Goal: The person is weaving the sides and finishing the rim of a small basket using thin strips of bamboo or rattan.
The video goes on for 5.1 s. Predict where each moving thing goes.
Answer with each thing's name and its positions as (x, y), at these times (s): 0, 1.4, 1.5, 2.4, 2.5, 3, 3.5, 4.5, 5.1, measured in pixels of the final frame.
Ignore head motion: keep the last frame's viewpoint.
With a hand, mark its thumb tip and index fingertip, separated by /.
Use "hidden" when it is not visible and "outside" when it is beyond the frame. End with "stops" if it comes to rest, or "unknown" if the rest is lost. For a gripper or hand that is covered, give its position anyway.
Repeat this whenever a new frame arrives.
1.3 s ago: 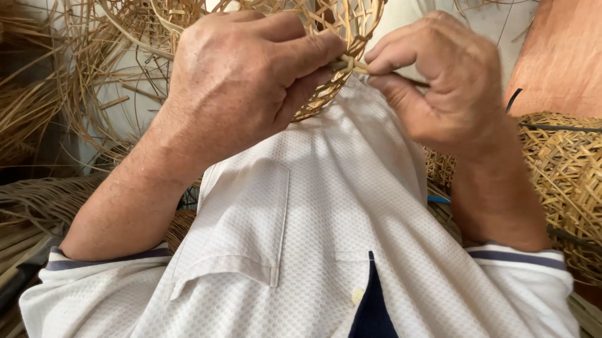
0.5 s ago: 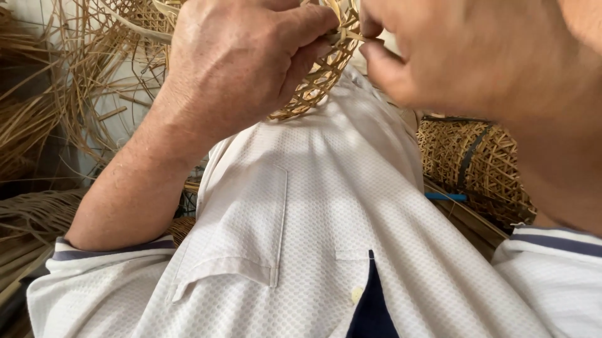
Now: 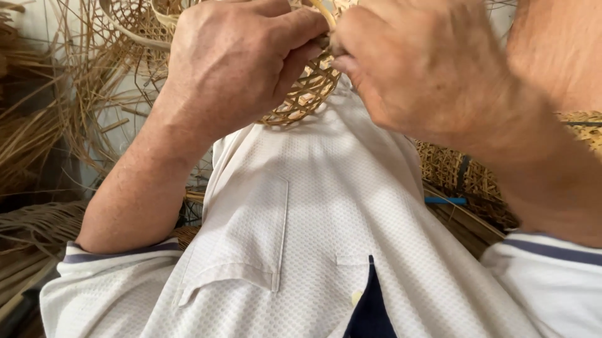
small open-weave bamboo basket: (306, 70) (311, 36) (315, 43) (291, 81) (290, 77) (293, 69) (297, 69) (288, 65) (271, 30)
thin bamboo binding strip: hidden (321, 75) (324, 93) (357, 124) (366, 117) (363, 113) (361, 119) (360, 99) (383, 156)
left hand: (311, 40)/(311, 29) (309, 52)/(316, 47) (307, 61)/(317, 49) (310, 72)/(316, 32) (312, 64)/(309, 41) (286, 55)/(295, 40) (283, 73)/(306, 51) (270, 52)/(282, 23) (325, 78)/(324, 67)

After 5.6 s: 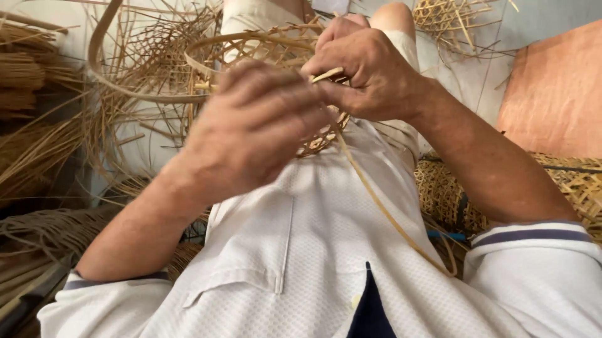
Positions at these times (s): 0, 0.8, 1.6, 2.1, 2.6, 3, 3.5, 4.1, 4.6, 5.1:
small open-weave bamboo basket: (277, 61) (294, 72) (292, 57) (297, 59) (300, 66) (308, 81) (303, 88) (304, 89) (299, 93) (299, 93)
thin bamboo binding strip: (381, 207) (359, 161) (415, 152) (400, 171) (365, 161) (370, 141) (369, 138) (370, 142) (360, 100) (356, 36)
left hand: (316, 127)/(338, 100) (294, 84)/(296, 74) (309, 95)/(322, 67) (311, 90)/(318, 74) (318, 91)/(316, 62) (324, 91)/(307, 84) (317, 92)/(313, 80) (317, 92)/(305, 81) (323, 68)/(324, 50) (299, 65)/(294, 58)
right hand: (308, 94)/(304, 82) (325, 100)/(333, 74) (335, 118)/(329, 111) (326, 126)/(326, 118) (342, 92)/(347, 81) (348, 85)/(357, 82) (343, 67)/(345, 62) (368, 107)/(351, 90) (339, 111)/(355, 53) (385, 34)/(407, 50)

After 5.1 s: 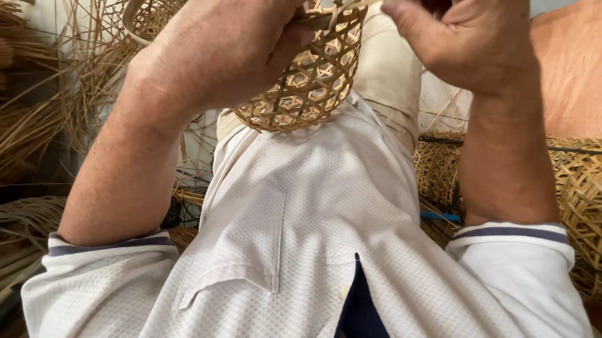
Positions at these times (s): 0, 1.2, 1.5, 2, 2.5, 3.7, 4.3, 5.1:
small open-weave bamboo basket: (301, 66) (304, 63) (305, 50) (306, 47) (302, 61) (322, 55) (326, 48) (324, 53)
thin bamboo binding strip: (362, 5) (342, 15) (380, 81) (373, 69) (344, 41) (374, 62) (380, 33) (367, 39)
left hand: (301, 34)/(295, 26) (310, 42)/outside (328, 56)/(329, 8) (321, 43)/(323, 14) (330, 47)/(328, 24) (350, 37)/(359, 15) (376, 57)/(348, 35) (364, 40)/(355, 25)
right hand: (393, 3)/(416, 21) (345, 25)/(352, 32) (377, 28)/(367, 4) (348, 54)/(360, 56) (351, 53)/(352, 40) (387, 73)/(393, 69) (393, 36)/(391, 37) (354, 55)/(366, 43)

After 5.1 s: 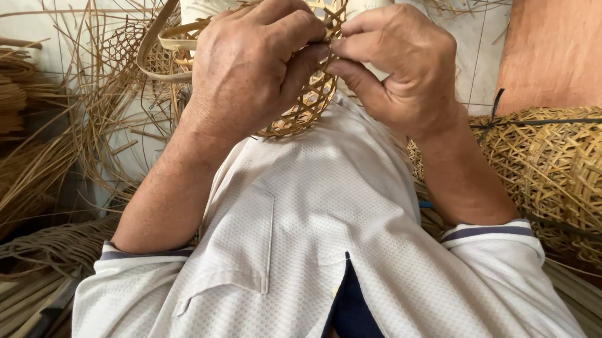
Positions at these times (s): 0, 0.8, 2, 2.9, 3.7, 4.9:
thin bamboo binding strip: (332, 47) (342, 31) (331, 34) (341, 46) (333, 46) (343, 42)
left hand: (329, 49)/(317, 36) (321, 54)/(316, 39) (321, 44)/(332, 11) (324, 37)/(332, 32) (319, 44)/(321, 33) (332, 55)/(329, 41)
right hand: (322, 64)/(332, 51) (353, 38)/(361, 39) (329, 49)/(333, 41) (347, 57)/(351, 52) (341, 61)/(343, 53) (340, 43)/(351, 33)

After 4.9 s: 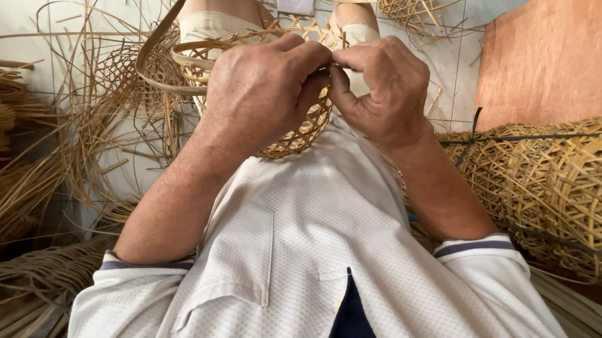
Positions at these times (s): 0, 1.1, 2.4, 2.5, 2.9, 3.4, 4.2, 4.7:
small open-weave bamboo basket: (282, 84) (287, 86) (285, 81) (285, 81) (289, 83) (295, 88) (285, 87) (285, 84)
thin bamboo binding strip: (332, 62) (331, 62) (360, 79) (359, 88) (366, 49) (345, 57) (346, 56) (370, 64)
left hand: (322, 74)/(320, 61) (317, 65)/(322, 50) (320, 84)/(308, 62) (324, 76)/(309, 60) (328, 82)/(308, 67) (336, 75)/(308, 75) (339, 82)/(318, 52) (338, 81)/(315, 65)
right hand: (330, 62)/(339, 54) (330, 67)/(334, 57) (357, 82)/(366, 85) (348, 85)/(358, 88) (370, 53)/(378, 50) (337, 50)/(343, 50) (332, 76)/(343, 72) (354, 86)/(360, 50)

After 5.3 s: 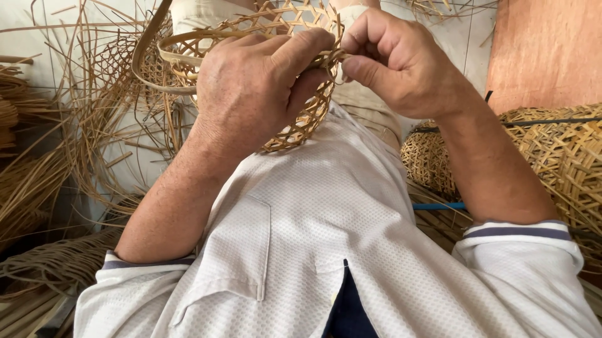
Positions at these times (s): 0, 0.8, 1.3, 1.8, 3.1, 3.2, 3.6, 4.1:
thin bamboo binding strip: (340, 58) (340, 59) (337, 60) (338, 60) (337, 41) (338, 39) (344, 49) (331, 50)
left hand: (332, 71)/(322, 39) (328, 66)/(322, 52) (329, 72)/(319, 52) (329, 71)/(320, 57) (321, 71)/(320, 48) (316, 73)/(312, 61) (323, 81)/(312, 73) (324, 63)/(322, 34)
right hand: (346, 69)/(348, 63) (342, 73)/(346, 58) (337, 72)/(345, 63) (344, 66)/(343, 54) (337, 66)/(336, 45) (340, 67)/(334, 50) (337, 61)/(352, 58) (319, 74)/(336, 71)

